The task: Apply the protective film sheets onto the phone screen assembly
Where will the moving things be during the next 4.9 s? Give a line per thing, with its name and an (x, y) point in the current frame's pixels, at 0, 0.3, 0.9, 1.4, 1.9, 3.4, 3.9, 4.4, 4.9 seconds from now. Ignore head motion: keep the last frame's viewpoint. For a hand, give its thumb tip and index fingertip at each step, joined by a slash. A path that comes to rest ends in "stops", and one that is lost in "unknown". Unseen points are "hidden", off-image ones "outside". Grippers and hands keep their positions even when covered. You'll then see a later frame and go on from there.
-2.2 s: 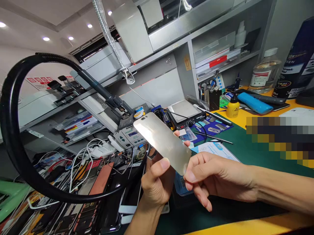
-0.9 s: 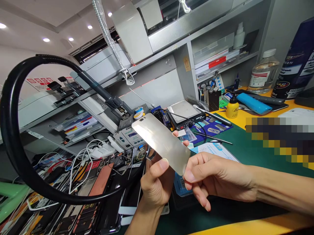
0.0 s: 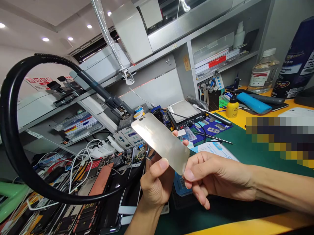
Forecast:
phone screen assembly: (161, 142) (161, 142) (160, 142) (160, 142) (159, 142) (159, 141) (158, 145) (161, 148) (178, 151)
left hand: (166, 159)/(167, 128) (165, 160)/(167, 129) (165, 159)/(167, 136) (162, 159)/(162, 135) (165, 159)/(163, 132) (163, 157)/(163, 130) (143, 154)/(175, 144) (144, 155)/(174, 148) (163, 159)/(188, 151)
right hand: (187, 179)/(190, 184) (187, 179)/(190, 184) (187, 179)/(190, 183) (187, 178)/(190, 183) (187, 177)/(189, 183) (188, 178)/(187, 184) (186, 181)/(187, 188) (190, 154)/(192, 162) (195, 141)/(193, 136)

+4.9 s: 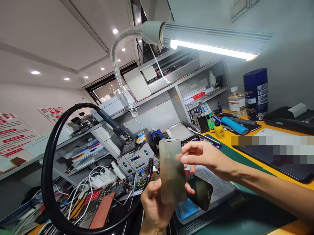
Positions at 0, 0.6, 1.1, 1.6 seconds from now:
phone screen assembly: (172, 171) (180, 179) (177, 180) (177, 187)
left hand: (161, 179)/(180, 170) (166, 178)/(186, 179) (162, 180)/(186, 176) (164, 189)/(190, 187)
right hand: (182, 161)/(183, 157) (184, 164)/(191, 169) (185, 155)/(189, 170) (179, 168)/(177, 155)

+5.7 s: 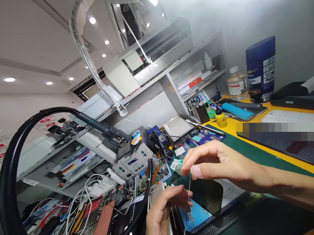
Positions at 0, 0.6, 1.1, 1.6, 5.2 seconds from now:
phone screen assembly: (187, 206) (180, 193) (181, 192) (181, 193) (198, 208)
right hand: (188, 174)/(182, 172) (188, 175)/(194, 184) (188, 177)/(196, 189) (187, 178)/(195, 189) (183, 179)/(192, 175)

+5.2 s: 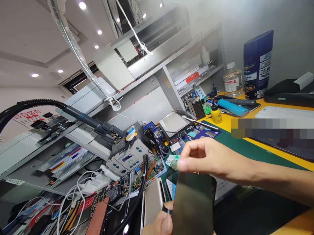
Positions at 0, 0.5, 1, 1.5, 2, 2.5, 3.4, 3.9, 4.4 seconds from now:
phone screen assembly: (193, 204) (185, 207) (147, 182) (146, 179) (144, 186) (146, 184) (153, 188) (146, 197) (149, 201)
right hand: (177, 175)/(187, 171) (177, 147)/(184, 159) (178, 175)/(170, 168) (178, 216)/(157, 202) (175, 224)/(153, 197) (181, 234)/(164, 217) (175, 217)/(165, 202) outside (182, 231)/(175, 211)

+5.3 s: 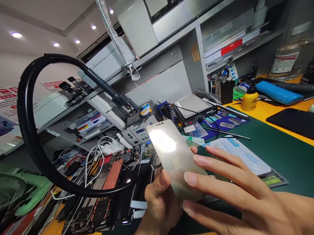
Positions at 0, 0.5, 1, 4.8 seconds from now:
phone screen assembly: (175, 160) (176, 162) (177, 160) (154, 161)
right hand: (209, 228)/(186, 208) (199, 208)/(191, 184) (216, 203)/(193, 202) (201, 182)/(205, 195)

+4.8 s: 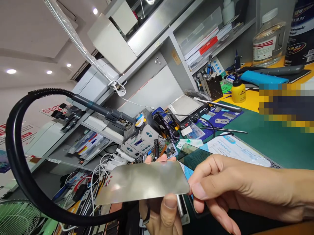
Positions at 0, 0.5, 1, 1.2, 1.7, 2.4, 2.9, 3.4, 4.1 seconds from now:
phone screen assembly: (145, 182) (145, 189) (144, 192) (144, 193) (144, 187) (151, 166) (155, 167) (163, 150) (161, 154)
right hand: (195, 197)/(201, 211) (197, 196)/(205, 210) (199, 196)/(204, 207) (199, 195)/(204, 206) (198, 194)/(202, 205) (190, 186)/(200, 195) (189, 180)/(193, 178) (191, 160)/(191, 166) (190, 162)/(193, 168)

